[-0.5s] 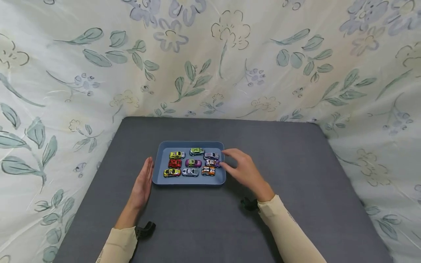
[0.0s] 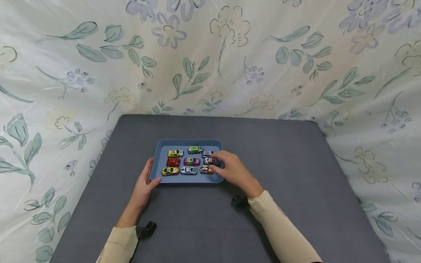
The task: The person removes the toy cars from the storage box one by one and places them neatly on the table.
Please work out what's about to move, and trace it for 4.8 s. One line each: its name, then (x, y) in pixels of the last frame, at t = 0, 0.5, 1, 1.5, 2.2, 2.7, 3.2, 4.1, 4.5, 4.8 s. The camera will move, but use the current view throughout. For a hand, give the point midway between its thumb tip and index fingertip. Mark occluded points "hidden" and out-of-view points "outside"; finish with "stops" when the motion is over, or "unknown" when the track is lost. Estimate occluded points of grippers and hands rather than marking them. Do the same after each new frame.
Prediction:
orange and white toy car: (207, 169) (206, 169) (207, 169) (210, 166) (225, 165) (232, 165) (233, 168) (233, 171) stops
right hand: (211, 163) (206, 169) (205, 170) (208, 167) (224, 166) (232, 166) (233, 169) (232, 172) (231, 171) (229, 166)

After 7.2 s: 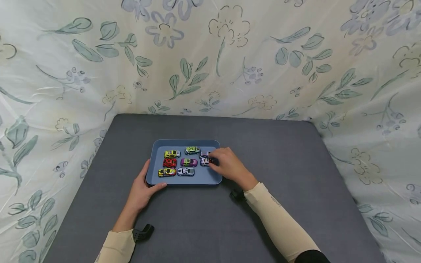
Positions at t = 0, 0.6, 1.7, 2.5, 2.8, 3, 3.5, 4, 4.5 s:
white and purple toy car: (207, 161) (207, 162) (209, 160) (213, 157) (217, 156) (220, 157) (227, 157) (230, 160) (229, 163)
right hand: (209, 162) (208, 163) (211, 161) (216, 158) (220, 158) (222, 158) (230, 158) (232, 161) (231, 163)

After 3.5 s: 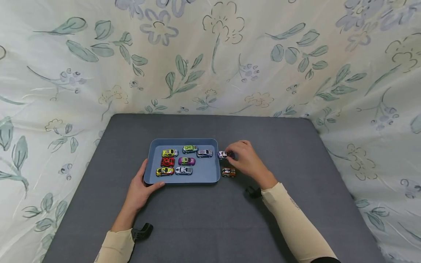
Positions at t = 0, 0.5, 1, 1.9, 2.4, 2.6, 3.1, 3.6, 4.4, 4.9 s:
right hand: (228, 156) (230, 159) (229, 161) (228, 160) (224, 154) (222, 153) (217, 152) (214, 152) (209, 151) (207, 152)

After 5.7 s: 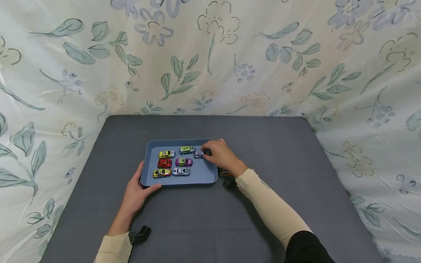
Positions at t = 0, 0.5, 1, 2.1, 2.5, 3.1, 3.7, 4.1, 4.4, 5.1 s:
silver and black toy car: (201, 154) (201, 154) (204, 150) (223, 145) (224, 149) stops
right hand: (202, 154) (203, 153) (206, 150) (226, 145) (227, 148) (226, 150) (225, 150) (222, 146) (216, 147) (204, 153)

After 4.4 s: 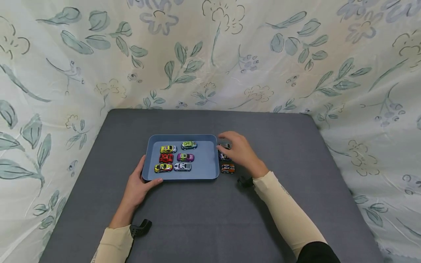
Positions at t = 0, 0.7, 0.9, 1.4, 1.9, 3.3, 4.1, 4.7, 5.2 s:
right hand: (218, 143) (206, 149) (202, 152) (191, 156) (185, 160) (181, 164) (187, 165) (189, 168) (190, 167)

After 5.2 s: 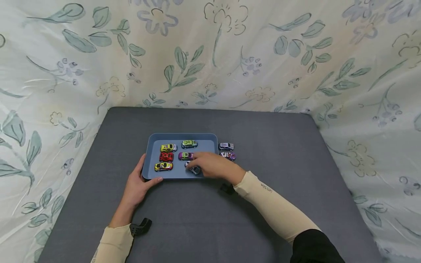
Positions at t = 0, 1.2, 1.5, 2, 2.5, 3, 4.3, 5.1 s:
light blue and white toy car: (193, 168) (197, 164) (205, 160) (222, 156) (236, 158) (243, 162) (247, 168) (247, 167)
right hand: (194, 168) (198, 164) (205, 162) (222, 157) (236, 159) (243, 163) (247, 169) (247, 167)

